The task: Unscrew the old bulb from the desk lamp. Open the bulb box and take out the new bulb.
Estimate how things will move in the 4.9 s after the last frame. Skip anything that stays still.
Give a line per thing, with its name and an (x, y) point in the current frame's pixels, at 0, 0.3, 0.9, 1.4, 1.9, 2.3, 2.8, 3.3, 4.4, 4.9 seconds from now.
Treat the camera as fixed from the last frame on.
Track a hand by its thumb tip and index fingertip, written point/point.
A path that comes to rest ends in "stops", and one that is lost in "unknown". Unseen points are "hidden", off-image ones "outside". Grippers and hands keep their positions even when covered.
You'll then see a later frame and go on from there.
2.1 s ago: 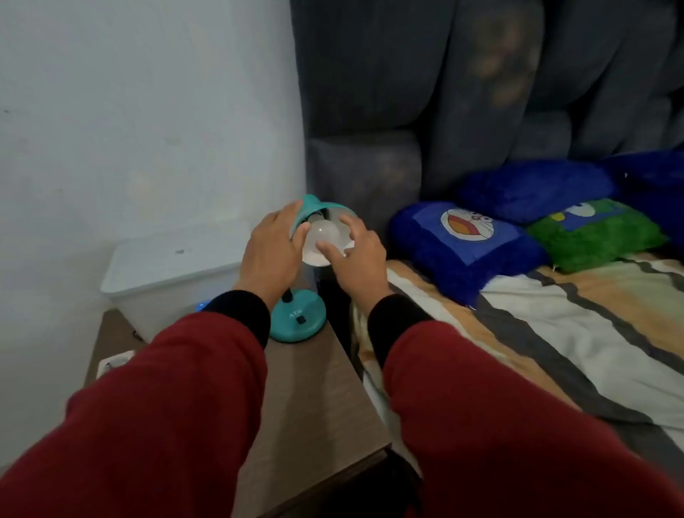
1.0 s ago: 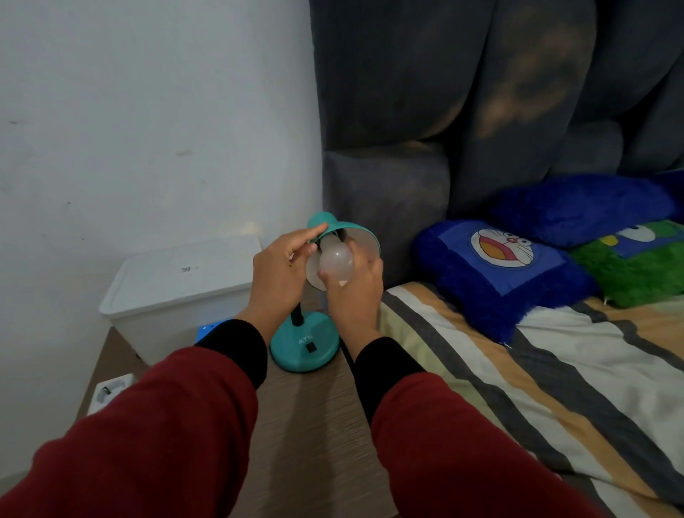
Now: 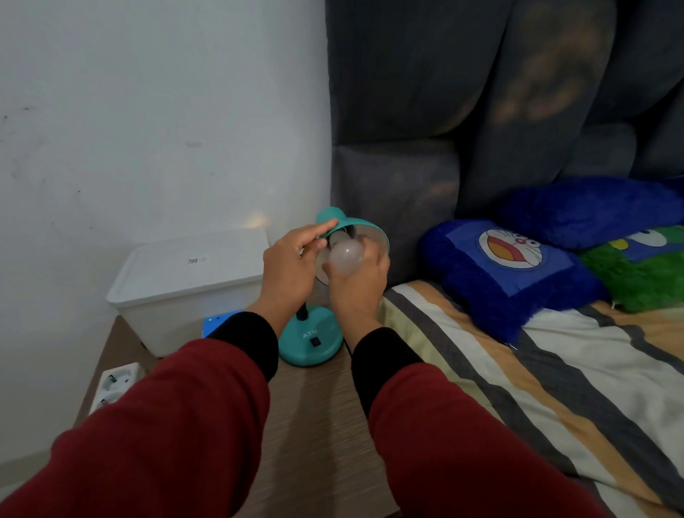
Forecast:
white light bulb: (345, 253) (343, 254) (342, 253) (344, 252) (348, 249) (350, 263) (345, 287) (293, 356) (251, 383) (251, 383)
blue and white bulb box: (216, 323) (216, 323) (216, 323) (216, 323) (216, 323) (216, 323) (216, 323) (216, 323) (224, 343) (221, 346)
left hand: (320, 239)/(332, 217) (320, 238)/(331, 216) (320, 238)/(332, 216) (315, 236)/(327, 216) (312, 235)/(326, 215) (316, 236)/(328, 215) (272, 295)/(254, 281) (222, 356)/(207, 344) (218, 342)/(209, 327) (222, 341)/(206, 318)
right hand: (324, 260)/(358, 237) (323, 256)/(357, 241) (321, 247)/(361, 234) (328, 266)/(358, 233) (328, 260)/(363, 230) (333, 276)/(363, 251) (325, 295)/(360, 267) (279, 359)/(309, 349) (236, 352)/(255, 323) (237, 341)/(244, 312)

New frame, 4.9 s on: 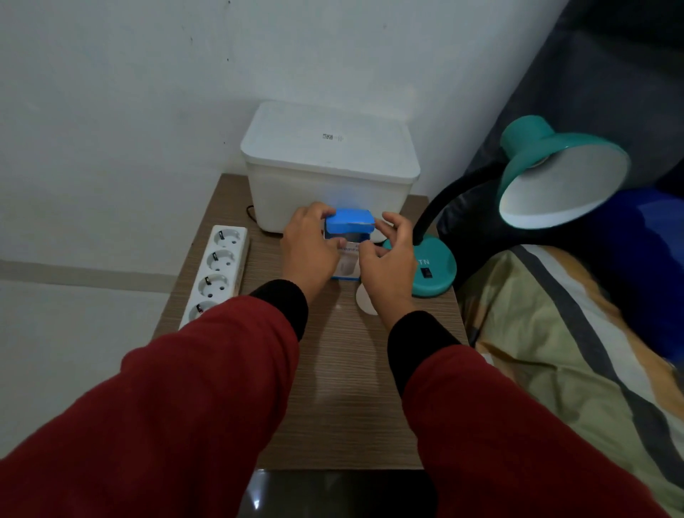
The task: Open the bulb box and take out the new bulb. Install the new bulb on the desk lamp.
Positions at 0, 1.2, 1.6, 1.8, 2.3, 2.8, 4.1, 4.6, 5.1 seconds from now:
white light bulb: hidden (344, 227) (358, 213) (369, 222) (416, 210) (425, 220) (534, 209) (587, 219) (560, 191)
blue and white bulb box: (348, 244) (340, 246) (344, 247) (344, 248) (347, 246) (350, 244) (361, 262) stops
left hand: (343, 238)/(332, 208) (338, 233)/(341, 169) (337, 232)/(339, 169) (337, 232)/(339, 170) (335, 235)/(342, 178) (337, 237)/(341, 222) (427, 168)/(427, 130) (544, 171)/(605, 103) (522, 164)/(584, 123)
right hand: (366, 244)/(380, 216) (328, 236)/(347, 213) (352, 215)/(370, 188) (360, 222)/(370, 184) (398, 195)/(418, 186) (408, 193)/(426, 195) (510, 202)/(552, 186) (558, 224)/(604, 197) (546, 185)/(585, 171)

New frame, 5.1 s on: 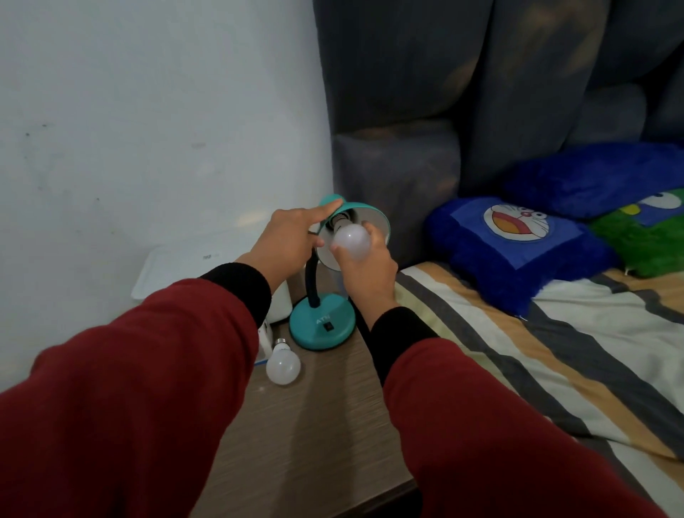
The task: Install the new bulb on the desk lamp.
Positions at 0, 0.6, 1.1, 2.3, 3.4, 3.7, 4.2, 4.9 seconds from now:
left hand: (314, 234)/(338, 197) (313, 231)/(335, 195) (316, 232)/(336, 194) (313, 232)/(335, 195) (313, 233)/(338, 196) (314, 232)/(337, 195) (312, 232)/(338, 196) (311, 258)/(307, 214)
right hand: (334, 241)/(363, 220) (337, 228)/(352, 241) (354, 224)/(362, 244) (354, 226)/(357, 252) (347, 221)/(356, 244) (349, 220)/(359, 247) (342, 226)/(358, 232) (337, 254)/(364, 246)

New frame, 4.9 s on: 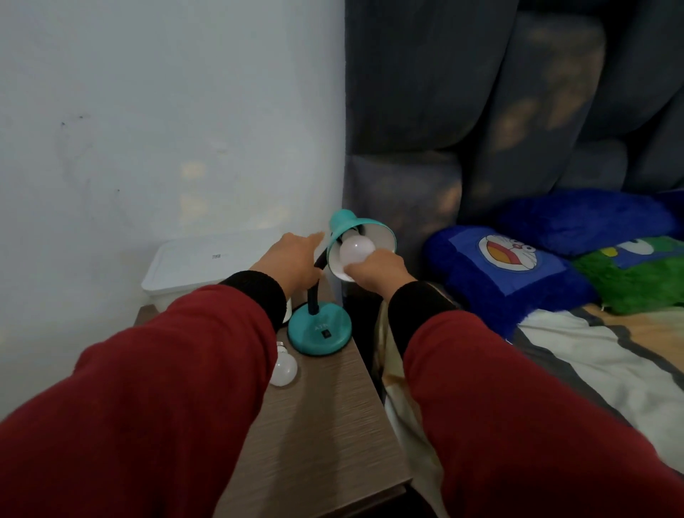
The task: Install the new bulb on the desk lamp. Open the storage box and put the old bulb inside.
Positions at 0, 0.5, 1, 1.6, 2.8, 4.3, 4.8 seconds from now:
left hand: (323, 266)/(322, 226) (230, 275)/(211, 266) (128, 243)/(118, 235) (180, 256)/(165, 242) (180, 263)/(164, 246) (202, 292)/(156, 245) (200, 291)/(144, 245)
right hand: (347, 265)/(371, 260) (315, 276)/(336, 253) (238, 231)/(267, 221) (240, 251)/(261, 228) (250, 256)/(276, 238) (252, 258)/(278, 244) (248, 252)/(279, 241)

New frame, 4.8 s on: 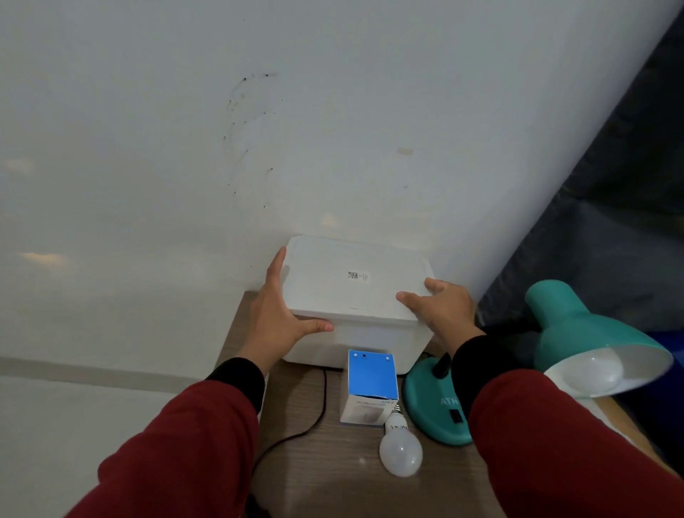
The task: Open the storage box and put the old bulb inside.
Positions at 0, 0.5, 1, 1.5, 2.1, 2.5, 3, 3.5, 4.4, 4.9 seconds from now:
white light bulb: (400, 446) (400, 446) (400, 446) (400, 446) (400, 446) (400, 446) (400, 446) (399, 448) (441, 360) (397, 277)
white storage box lid: (357, 278) (358, 272) (359, 251) (368, 337) outside outside outside stops
left hand: (336, 326)/(287, 247) (341, 311)/(291, 255) (340, 292)/(286, 234) (345, 451)/(273, 336) outside outside outside/(291, 511) (327, 443)/(310, 430) (348, 350)/(325, 318) (340, 266)/(323, 251)
right hand: (397, 289)/(429, 280) (407, 284)/(438, 272) (415, 265)/(447, 253) (450, 410)/(486, 375) outside outside outside/(438, 511) (385, 464)/(427, 402) (419, 374)/(445, 339) (379, 277)/(393, 257)

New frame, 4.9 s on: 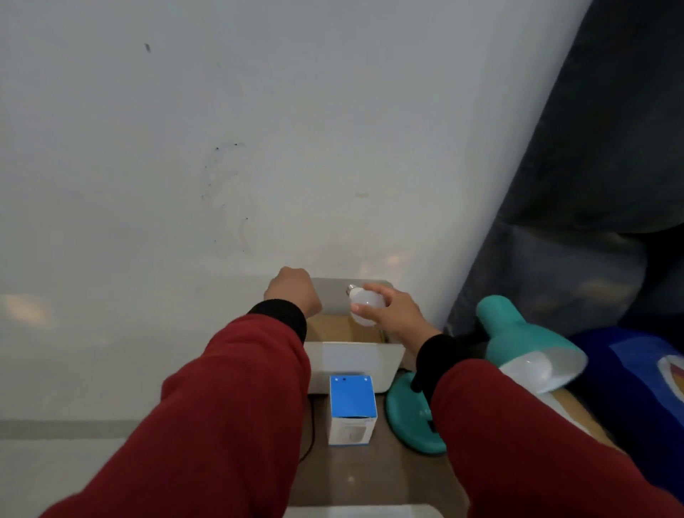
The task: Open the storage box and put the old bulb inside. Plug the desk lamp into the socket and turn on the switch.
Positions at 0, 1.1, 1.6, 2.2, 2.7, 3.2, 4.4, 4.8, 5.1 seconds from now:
white light bulb: (366, 304) (359, 320) (359, 320) (359, 320) (359, 320) (359, 320) hidden hidden hidden
white storage box lid: (361, 512) (361, 512) (361, 512) (361, 512) outside (341, 448) (332, 302) stops
left hand: (314, 300)/(298, 287) (309, 312)/(297, 300) (297, 343)/(283, 315) outside/(283, 502) outside outside/(254, 452) (304, 310)/(271, 286) (309, 303)/(279, 285) (311, 305)/(277, 288)
right hand: (349, 307)/(360, 287) (358, 319)/(365, 300) (394, 355)/(404, 324) outside/(411, 491) outside outside/(429, 470) (366, 302)/(388, 296) (372, 302)/(393, 291) (371, 301)/(390, 300)

